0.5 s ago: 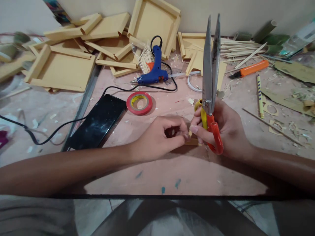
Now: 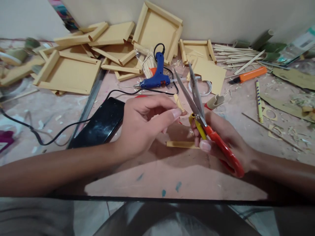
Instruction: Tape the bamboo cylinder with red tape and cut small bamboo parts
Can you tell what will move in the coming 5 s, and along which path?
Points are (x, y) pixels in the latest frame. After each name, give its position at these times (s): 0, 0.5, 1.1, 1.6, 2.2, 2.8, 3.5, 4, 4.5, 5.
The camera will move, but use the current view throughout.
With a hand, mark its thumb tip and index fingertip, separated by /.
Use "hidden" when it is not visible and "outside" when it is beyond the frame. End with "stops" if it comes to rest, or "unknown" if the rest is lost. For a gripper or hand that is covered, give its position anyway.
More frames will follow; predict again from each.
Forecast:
scissors with red and yellow handles: (202, 120) (196, 125) (195, 124) (216, 110) (210, 111) (209, 108) (199, 128) (197, 127) stops
small tan bamboo piece: (179, 104) (179, 99) (181, 108) (190, 128) (188, 131) (187, 128) (177, 105) (178, 107) (177, 105) (177, 103)
long folded tan strip: (182, 144) (182, 144) (182, 144) (182, 144) (182, 144) (182, 144) (182, 144) (182, 144) (182, 144) (211, 190)
left hand: (183, 112)/(182, 117) (180, 107)/(176, 119) (185, 115)/(179, 126) (190, 133)/(188, 140) (190, 137)/(186, 143) (188, 130)/(185, 137) (181, 112)/(175, 126) (185, 113)/(176, 125) (182, 110)/(177, 124) (180, 109)/(175, 123)
right hand: (195, 145)/(202, 135) (189, 151)/(198, 140) (188, 145)/(200, 137) (186, 142)/(203, 126) (187, 138)/(203, 124) (188, 138)/(200, 122) (196, 164)/(202, 145) (193, 162)/(201, 144) (193, 159)/(202, 145) (192, 158)/(203, 144)

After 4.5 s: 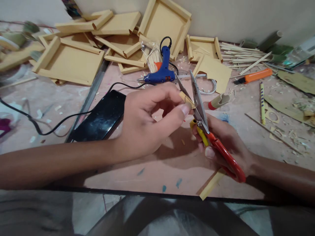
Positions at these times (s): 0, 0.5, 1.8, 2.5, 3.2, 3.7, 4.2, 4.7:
scissors with red and yellow handles: (203, 123) (202, 123) (201, 122) (201, 123) (200, 123) (207, 114) (202, 125) (200, 125)
long folded tan strip: (212, 184) (216, 187) (220, 191) stops
left hand: (191, 105)/(185, 119) (188, 104)/(184, 118) (187, 103)/(180, 117) (190, 103)/(180, 117) (184, 102)/(179, 116) (190, 110)/(180, 123) (186, 109)/(181, 122) (186, 110)/(181, 123)
right hand: (198, 156)/(207, 142) (197, 155)/(208, 142) (196, 150)/(204, 142) (191, 148)/(208, 141) (191, 149)/(208, 141) (204, 135)/(208, 135) (201, 153)/(205, 142) (194, 152)/(206, 142)

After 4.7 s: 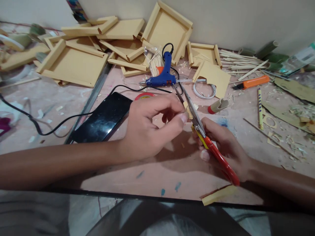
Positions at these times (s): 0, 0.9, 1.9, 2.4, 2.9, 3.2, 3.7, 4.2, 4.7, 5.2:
scissors with red and yellow handles: (200, 128) (199, 127) (224, 110) (217, 115) (206, 135) (206, 136) (205, 135) (204, 133) stops
small tan bamboo piece: (188, 109) (187, 108) (196, 137) (194, 115) (192, 115) (192, 116) (192, 117) (192, 116) (191, 116) (190, 115)
left hand: (186, 115)/(182, 126) (186, 113)/(180, 126) (192, 136)/(187, 142) (193, 117)/(189, 134) (187, 114)/(186, 134) (191, 117)/(185, 134) (189, 118)/(186, 135) (188, 116)/(185, 131) (191, 117)/(188, 131) (187, 114)/(185, 129)
right hand: (194, 155)/(206, 146) (191, 153)/(204, 145) (195, 138)/(210, 127) (207, 142)/(206, 129) (197, 168)/(206, 146) (200, 169)/(205, 147) (198, 167)/(204, 147) (199, 161)/(203, 147) (199, 162)/(205, 148) (195, 161)/(205, 148)

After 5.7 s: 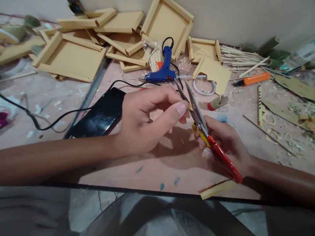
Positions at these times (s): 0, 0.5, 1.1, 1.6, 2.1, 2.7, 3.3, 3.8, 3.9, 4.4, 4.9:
scissors with red and yellow handles: (202, 127) (202, 126) (202, 126) (206, 126) (201, 132) (200, 130) (200, 130) (200, 128) (204, 121) (222, 96) (214, 106)
small tan bamboo piece: (188, 106) (186, 103) (185, 103) (186, 107) (187, 114) (187, 113) (186, 113) (185, 112) (185, 113) (190, 123) (191, 131)
left hand: (191, 106)/(189, 119) (191, 106)/(186, 117) (188, 104)/(184, 118) (190, 108)/(182, 122) (191, 114)/(184, 127) (184, 110)/(182, 125) (184, 111)/(183, 126) (185, 109)/(184, 127) (186, 110)/(184, 127) (191, 121)/(187, 134) (191, 130)/(188, 140)
right hand: (196, 155)/(208, 143) (191, 152)/(208, 141) (189, 154)/(209, 141) (200, 153)/(209, 142) (194, 157)/(206, 143) (192, 154)/(204, 144) (192, 154)/(202, 143) (189, 154)/(207, 142) (191, 148)/(210, 140) (190, 129)/(207, 119) (185, 136)/(207, 123)

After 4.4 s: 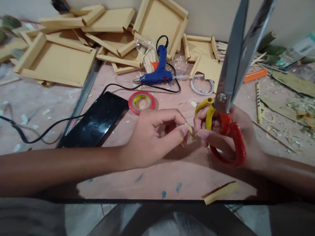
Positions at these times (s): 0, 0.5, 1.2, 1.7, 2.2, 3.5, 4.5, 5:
scissors with red and yellow handles: (224, 100) (216, 110) (197, 131) (197, 133) (197, 133) (198, 133) (197, 132) (197, 130)
small tan bamboo piece: (190, 129) (192, 137) (184, 117) (183, 116) (183, 117) (181, 116) (180, 115) (179, 112)
left hand: (192, 127)/(187, 141) (191, 136)/(189, 147) (183, 112)/(181, 129) (184, 114)/(181, 132) (183, 115)/(181, 131) (180, 114)/(176, 129) (182, 113)/(178, 128) (183, 114)/(176, 127)
right hand: (191, 137)/(208, 123) (186, 144)/(208, 128) (193, 168)/(200, 146) (190, 167)/(196, 146) (189, 162)/(199, 146) (192, 164)/(200, 146) (187, 158)/(200, 146) (185, 163)/(203, 146)

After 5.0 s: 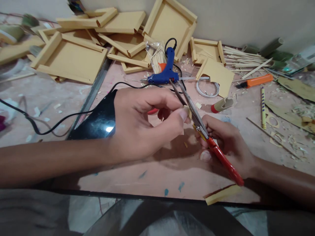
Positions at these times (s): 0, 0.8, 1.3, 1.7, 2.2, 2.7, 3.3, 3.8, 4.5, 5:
left hand: (192, 113)/(184, 125) (207, 130)/(189, 129) (189, 116)/(181, 129) (189, 115)/(182, 128) (191, 116)/(182, 128) (186, 112)/(180, 127) (201, 126)/(185, 130) (194, 124)/(183, 130) (187, 116)/(178, 129) (176, 109)/(172, 121)
right hand: (190, 161)/(208, 146) (191, 158)/(207, 143) (188, 156)/(207, 142) (190, 157)/(207, 142) (189, 155)/(208, 142) (190, 155)/(212, 142) (190, 157)/(207, 145) (190, 162)/(207, 146) (191, 156)/(210, 144) (190, 157)/(211, 143)

